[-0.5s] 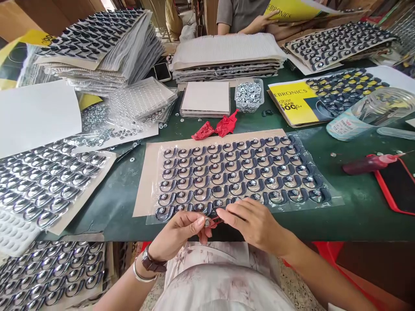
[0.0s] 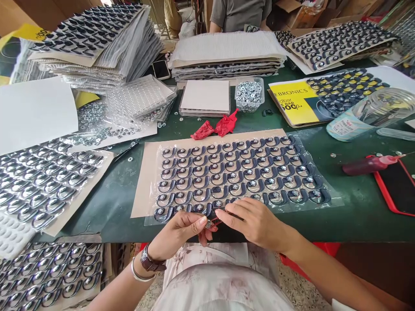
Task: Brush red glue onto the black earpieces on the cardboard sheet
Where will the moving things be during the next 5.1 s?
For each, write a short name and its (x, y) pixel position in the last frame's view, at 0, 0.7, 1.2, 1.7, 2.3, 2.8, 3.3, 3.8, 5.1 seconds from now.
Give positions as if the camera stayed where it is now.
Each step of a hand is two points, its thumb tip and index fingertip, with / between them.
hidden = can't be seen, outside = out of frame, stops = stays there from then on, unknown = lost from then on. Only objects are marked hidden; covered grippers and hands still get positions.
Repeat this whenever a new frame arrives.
red glue bottle: (366, 165) (366, 165) (366, 165) (366, 165) (366, 165) (366, 165) (366, 165) hidden (232, 151)
red-tipped metal tweezers: (216, 221) (228, 184) (224, 186) (224, 187) (224, 187) (241, 192) (264, 200) (174, 174) (206, 195)
left hand: (207, 220)/(214, 235) (204, 201)/(210, 194) (208, 201)/(214, 191) (209, 202)/(214, 191) (213, 198)/(218, 189) (224, 194)/(220, 193) (222, 195)/(226, 185) (184, 179)/(188, 176) (211, 202)/(214, 194)
right hand: (232, 219)/(218, 213) (239, 183)/(230, 183) (235, 184)/(226, 184) (237, 184)/(226, 183) (236, 190)/(227, 186) unknown

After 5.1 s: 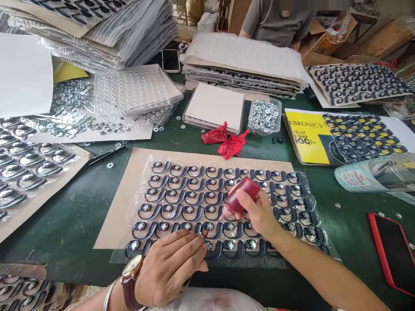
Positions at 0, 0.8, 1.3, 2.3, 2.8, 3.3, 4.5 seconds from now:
red glue bottle: (241, 196) (230, 213) (231, 212) (233, 208) (236, 208) (234, 211) (299, 181)
red-tipped metal tweezers: (200, 248) (197, 278) (196, 277) (198, 261) (193, 264) (187, 258) (189, 266)
left hand: (205, 261)/(209, 249) (209, 265)/(212, 253) (209, 264)/(212, 253) (205, 261)/(210, 251) (203, 256)/(211, 249) (196, 249)/(208, 245) (200, 255)/(208, 255)
right hand: (236, 191)/(231, 201) (216, 223)/(217, 212) (216, 223)/(219, 211) (219, 214)/(219, 214) (220, 214)/(223, 218) (218, 218)/(220, 219) (299, 179)/(278, 175)

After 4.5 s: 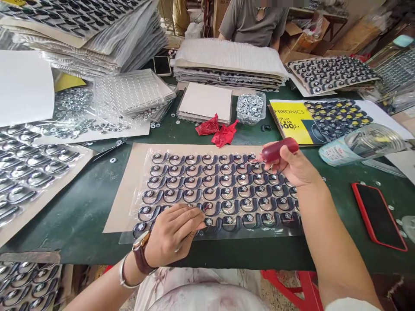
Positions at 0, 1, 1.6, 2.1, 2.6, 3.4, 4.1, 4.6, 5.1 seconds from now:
red glue bottle: (279, 150) (229, 209) (234, 205) (231, 204) (236, 204) (231, 214) (343, 186) (343, 175) (244, 125)
red-tipped metal tweezers: (191, 231) (195, 269) (194, 271) (193, 269) (192, 258) (180, 243) (148, 255) (176, 239) (195, 230)
left hand: (199, 223)/(206, 221) (206, 262)/(209, 249) (202, 261)/(208, 248) (204, 258)/(208, 247) (202, 250)/(208, 244) (193, 236)/(203, 234) (167, 239)/(179, 237) (188, 230)/(199, 230) (204, 221)/(214, 214)
right hand: (279, 149)/(264, 152) (214, 219)/(218, 207) (218, 211)/(222, 204) (217, 211)/(220, 205) (220, 208)/(224, 208) (214, 224)/(220, 213) (354, 173)/(332, 181) (357, 163)/(333, 171) (242, 119)/(238, 126)

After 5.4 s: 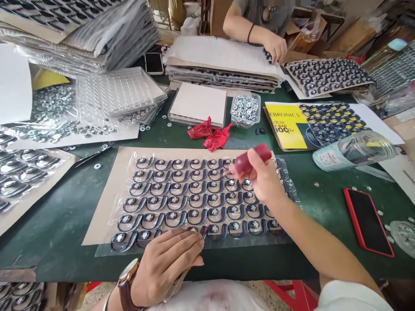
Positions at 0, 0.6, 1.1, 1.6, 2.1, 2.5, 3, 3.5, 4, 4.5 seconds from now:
red glue bottle: (250, 161) (239, 215) (238, 217) (244, 211) (240, 211) (245, 213) (241, 217) (265, 203) (237, 198) (236, 198)
red-tipped metal tweezers: (186, 266) (200, 277) (201, 273) (202, 266) (201, 269) (197, 267) (191, 254) (193, 253) (201, 248) (204, 246)
left hand: (200, 256)/(206, 245) (210, 269)/(215, 257) (212, 267)/(216, 255) (209, 263)/(215, 255) (208, 261)/(215, 254) (207, 256)/(215, 251) (202, 245)/(213, 242) (204, 245)/(213, 244) (212, 241)/(217, 232) (212, 240)/(216, 232)
right hand: (247, 153)/(238, 162) (225, 224)/(227, 212) (223, 226)/(227, 215) (229, 216)/(231, 212) (226, 216)/(228, 214) (229, 217)/(232, 216) (226, 223)/(230, 218) (252, 212)/(247, 213) (224, 207)/(227, 197) (223, 205)/(227, 197)

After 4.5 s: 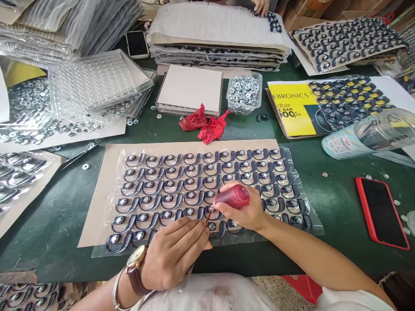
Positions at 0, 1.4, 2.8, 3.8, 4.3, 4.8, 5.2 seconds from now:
red glue bottle: (232, 197) (238, 193) (240, 166) (230, 177) (230, 174) (234, 173) (233, 176)
red-tipped metal tweezers: (196, 251) (191, 244) (194, 229) (204, 233) (203, 232) (197, 226) (191, 219)
left hand: (206, 243)/(211, 234) (200, 234)/(209, 230) (199, 224)/(208, 216) (210, 229)/(214, 218) (208, 228)/(213, 217) (201, 220)/(210, 212) (197, 212)/(209, 207)
right hand: (217, 206)/(222, 195) (222, 198)/(225, 197) (230, 170)/(229, 170) (216, 185)/(219, 178) (215, 182)/(218, 178) (219, 178)/(223, 181) (217, 182)/(221, 184)

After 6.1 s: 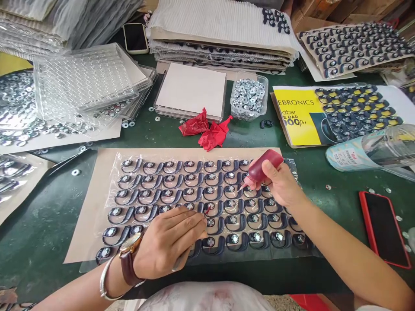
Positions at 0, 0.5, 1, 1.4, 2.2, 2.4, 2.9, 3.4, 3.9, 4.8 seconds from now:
red glue bottle: (263, 169) (232, 171) (229, 175) (232, 173) (234, 171) (236, 171) (232, 176) (239, 150) (233, 159) (235, 157)
red-tipped metal tweezers: (191, 239) (199, 227) (203, 230) (203, 230) (198, 223) (195, 219) (185, 204) (192, 212) (199, 204) (203, 205)
left hand: (195, 234)/(208, 228) (202, 224)/(211, 213) (210, 226)/(214, 216) (206, 228)/(214, 215) (201, 220)/(211, 210) (200, 214)/(211, 206) (198, 198)/(207, 196) (194, 208)/(209, 203) (201, 200)/(211, 191) (205, 201)/(213, 193)
right hand: (261, 163)/(252, 170) (219, 179)/(220, 176) (214, 182)/(217, 177) (216, 181)/(220, 175) (219, 173)/(223, 181) (220, 173)/(223, 180) (215, 184)/(221, 180) (228, 153)/(229, 159) (219, 164)/(221, 165) (221, 159)/(223, 161)

